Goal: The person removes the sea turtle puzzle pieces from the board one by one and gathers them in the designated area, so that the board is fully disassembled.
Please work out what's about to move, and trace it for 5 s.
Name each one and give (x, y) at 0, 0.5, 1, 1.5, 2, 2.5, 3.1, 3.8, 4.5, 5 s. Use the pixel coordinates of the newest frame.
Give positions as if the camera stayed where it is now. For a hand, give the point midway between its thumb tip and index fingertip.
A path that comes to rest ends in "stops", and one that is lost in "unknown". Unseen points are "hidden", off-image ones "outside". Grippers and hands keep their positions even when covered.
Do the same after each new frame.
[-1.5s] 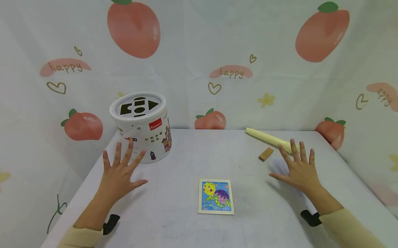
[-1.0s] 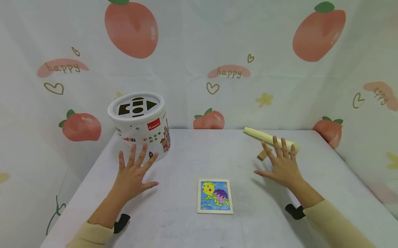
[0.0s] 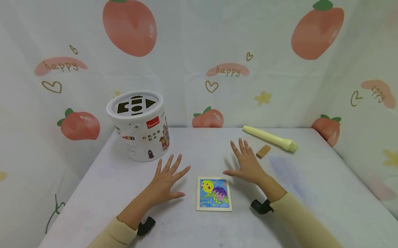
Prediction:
blue and yellow corner puzzle piece: (205, 184) (205, 184) (205, 184) (205, 184) (205, 184) (204, 184) (204, 183) (213, 177) (234, 173) (238, 174)
left hand: (186, 183) (199, 199) (202, 202) (202, 203) unknown
right hand: (227, 158) (210, 170) (202, 181) (202, 184) (200, 183) (201, 182) (202, 182) (214, 175) (235, 170) (238, 171)

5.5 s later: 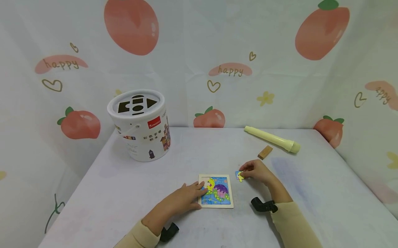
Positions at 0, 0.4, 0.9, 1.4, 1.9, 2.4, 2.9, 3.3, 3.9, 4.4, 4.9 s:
blue and yellow edge puzzle piece with turtle head: (215, 181) (215, 181) (215, 181) (215, 181) (215, 181) (214, 182) (214, 181) (214, 181) (215, 180) (215, 179) (226, 177)
right hand: (239, 174) (239, 174) (239, 171) (220, 174) (211, 180) (210, 181) (211, 178) (212, 180) (214, 179) (215, 177) (227, 174)

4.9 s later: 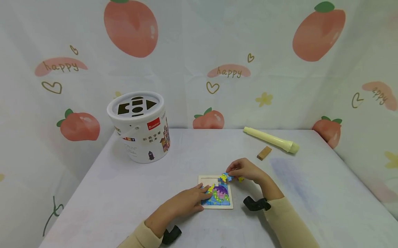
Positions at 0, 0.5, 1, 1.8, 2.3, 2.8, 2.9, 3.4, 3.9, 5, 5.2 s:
blue and yellow edge puzzle piece with turtle head: (225, 177) (242, 175) (251, 175) (251, 176) (251, 176) (250, 177) (250, 176) (251, 177) (250, 176) hidden hidden
right hand: (226, 174) (244, 173) (253, 173) (251, 175) (251, 174) (251, 174) (251, 175) (252, 178) (252, 177) (222, 179) (220, 181)

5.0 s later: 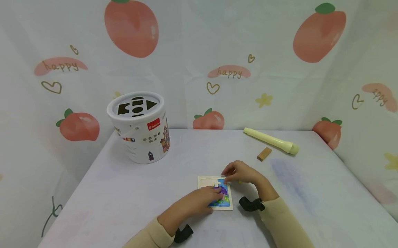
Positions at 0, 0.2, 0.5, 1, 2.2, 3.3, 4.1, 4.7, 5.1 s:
blue corner puzzle piece with purple tab: (223, 183) (223, 183) (223, 183) (223, 183) (223, 181) (260, 174) (264, 176) stops
right hand: (222, 180) (220, 182) (220, 183) (219, 184) (222, 180) (261, 172) (262, 173) (262, 178) (263, 179)

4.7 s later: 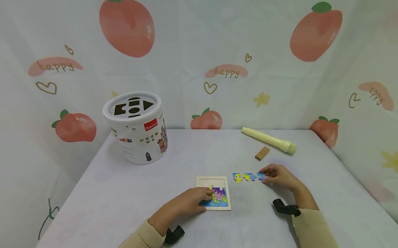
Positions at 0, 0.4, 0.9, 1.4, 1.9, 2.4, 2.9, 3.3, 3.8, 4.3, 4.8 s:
right hand: (260, 178) (261, 179) (260, 178) (259, 175) (237, 175) (208, 186) (205, 192) stops

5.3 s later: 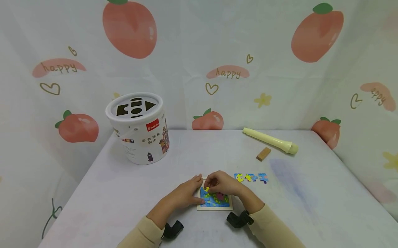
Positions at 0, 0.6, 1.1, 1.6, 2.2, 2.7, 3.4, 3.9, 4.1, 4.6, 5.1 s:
blue and yellow edge puzzle piece with turtle flipper: (206, 191) (216, 189) (232, 190) (241, 190) (242, 190) (242, 189) (242, 189) (241, 189) (241, 189) hidden hidden
right hand: (204, 191) (216, 187) (232, 188) (241, 188) (243, 188) (243, 192) (243, 192) (243, 191) (242, 188) (223, 187) (213, 190)

